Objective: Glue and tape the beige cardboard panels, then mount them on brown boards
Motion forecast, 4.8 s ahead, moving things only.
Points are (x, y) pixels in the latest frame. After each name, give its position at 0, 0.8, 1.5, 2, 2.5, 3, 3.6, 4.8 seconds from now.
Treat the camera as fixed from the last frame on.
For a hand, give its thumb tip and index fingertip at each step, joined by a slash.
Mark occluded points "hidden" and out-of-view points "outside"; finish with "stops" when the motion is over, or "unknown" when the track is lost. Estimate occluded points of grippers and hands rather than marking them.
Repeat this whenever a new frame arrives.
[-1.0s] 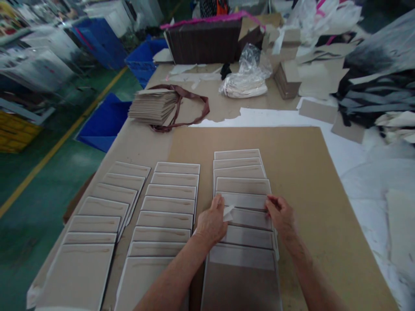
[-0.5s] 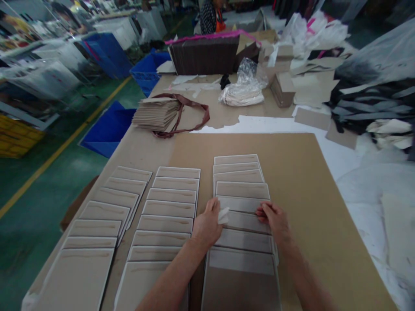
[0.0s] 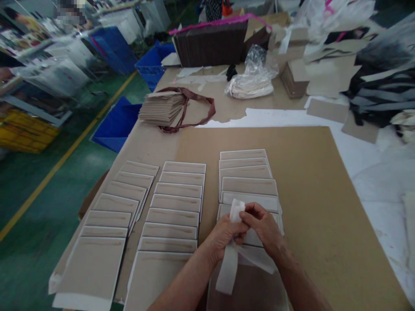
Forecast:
white fabric tape strip: (232, 242) (245, 219) (242, 188) (237, 187) (237, 186) (238, 184) (246, 183) (245, 183)
white fabric tape strip: (232, 242) (241, 239) (237, 196) (235, 196) (234, 194) stops
white fabric tape strip: (232, 242) (241, 239) (237, 196) (235, 196) (234, 194) stops
left hand: (253, 227)/(247, 223) (256, 213)/(252, 215) (230, 200)/(234, 195) (230, 202)/(230, 195) (232, 197)/(228, 184) stops
right hand: (241, 212)/(244, 214) (255, 203)/(257, 207) (235, 181)/(235, 185) (232, 181)/(233, 183) (231, 181)/(233, 183) (234, 181)/(235, 181) (263, 181)/(267, 182) (269, 177)/(268, 179)

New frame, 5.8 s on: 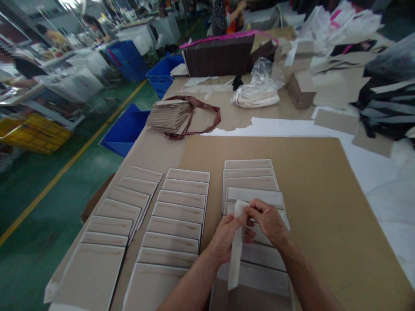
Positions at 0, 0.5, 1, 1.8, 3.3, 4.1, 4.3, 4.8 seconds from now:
white fabric tape strip: (237, 240) (245, 232) (299, 228) (291, 235) (245, 186) (241, 184) (242, 184) (248, 184)
white fabric tape strip: (237, 240) (236, 214) (229, 205) (229, 215) (241, 199) (238, 194) (237, 192) (235, 191)
left hand: (249, 217)/(250, 220) (253, 213)/(248, 210) (227, 211)/(229, 204) (228, 218)/(230, 215) (231, 203)/(235, 199) (230, 203)/(229, 186) (231, 201)/(229, 188) (230, 197)/(230, 189)
right hand: (245, 208)/(249, 216) (252, 207)/(249, 207) (298, 204)/(297, 207) (288, 209)/(285, 209) (240, 181)/(243, 186) (236, 180)/(238, 183) (236, 179)/(238, 183) (266, 182)/(268, 181)

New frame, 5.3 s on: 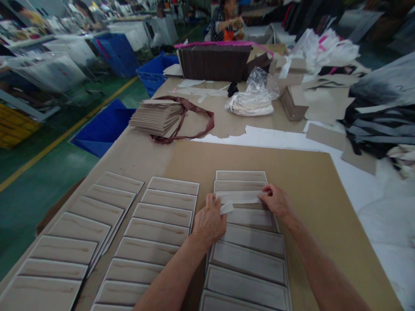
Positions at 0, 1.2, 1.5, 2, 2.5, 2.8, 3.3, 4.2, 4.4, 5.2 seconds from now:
white fabric tape strip: (226, 208) (217, 214) (227, 250) (235, 240) (247, 224) (281, 202) (279, 227) (250, 203) (240, 192) (237, 191)
left hand: (222, 214)/(221, 203) (226, 211)/(224, 206) (237, 219)/(242, 223) (244, 220)/(244, 230) (252, 217)/(253, 224) (237, 208)/(238, 198) (220, 213)/(220, 200) (224, 207)/(227, 198) (223, 208)/(226, 199) (220, 210)/(219, 197)
right hand: (260, 195)/(263, 192) (261, 200)/(256, 212) (236, 212)/(238, 218) (241, 215)/(236, 219) (250, 213)/(248, 216) (282, 188)/(283, 192) (281, 211)/(278, 214) (243, 194)/(242, 198) (229, 186)/(232, 189) (226, 184)/(226, 188)

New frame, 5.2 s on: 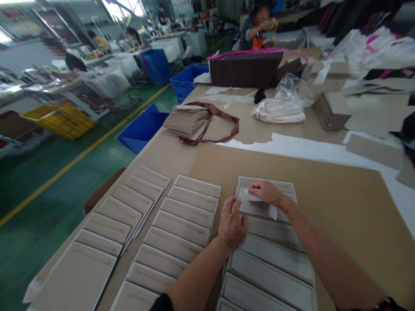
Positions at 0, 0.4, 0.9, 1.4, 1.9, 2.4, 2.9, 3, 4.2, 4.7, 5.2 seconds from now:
white fabric tape strip: (261, 199) (257, 195) (256, 197) (257, 197) (266, 195) stops
left hand: (243, 216)/(242, 202) (243, 216)/(241, 199) (244, 217)/(244, 195) (244, 216)/(246, 196) stops
right hand: (250, 190)/(249, 194) (246, 187)/(245, 190) (248, 188)/(249, 193) (249, 188)/(249, 194) (281, 197)/(279, 196) (285, 196)/(288, 193) (286, 196)/(292, 194) (286, 196)/(292, 195) (289, 206)/(287, 199) stops

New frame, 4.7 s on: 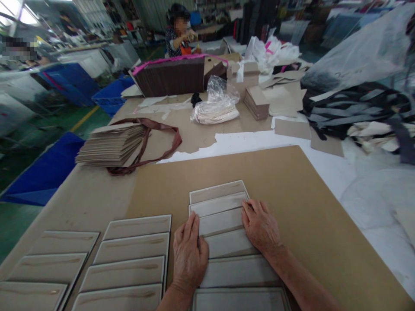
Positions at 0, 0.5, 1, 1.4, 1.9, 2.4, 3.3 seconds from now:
white fabric tape strip: (219, 204) (218, 205) (218, 205) (218, 206) (218, 207) (212, 211) (219, 211)
left hand: (200, 238)/(199, 217) (199, 239)/(199, 217) (199, 239)/(199, 218) (199, 239)/(199, 217) (198, 241)/(198, 219) (198, 245)/(196, 222) (196, 248)/(194, 227)
right hand: (245, 211)/(241, 203) (244, 212)/(242, 202) (242, 213)/(238, 205) (240, 213)/(239, 201) (240, 213)/(240, 201) (212, 223)/(211, 210) (196, 231)/(192, 220)

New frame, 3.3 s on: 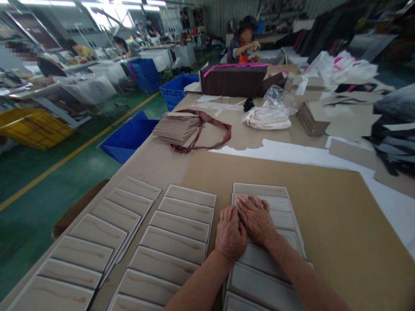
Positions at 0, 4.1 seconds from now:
white fabric tape strip: (265, 203) (263, 217)

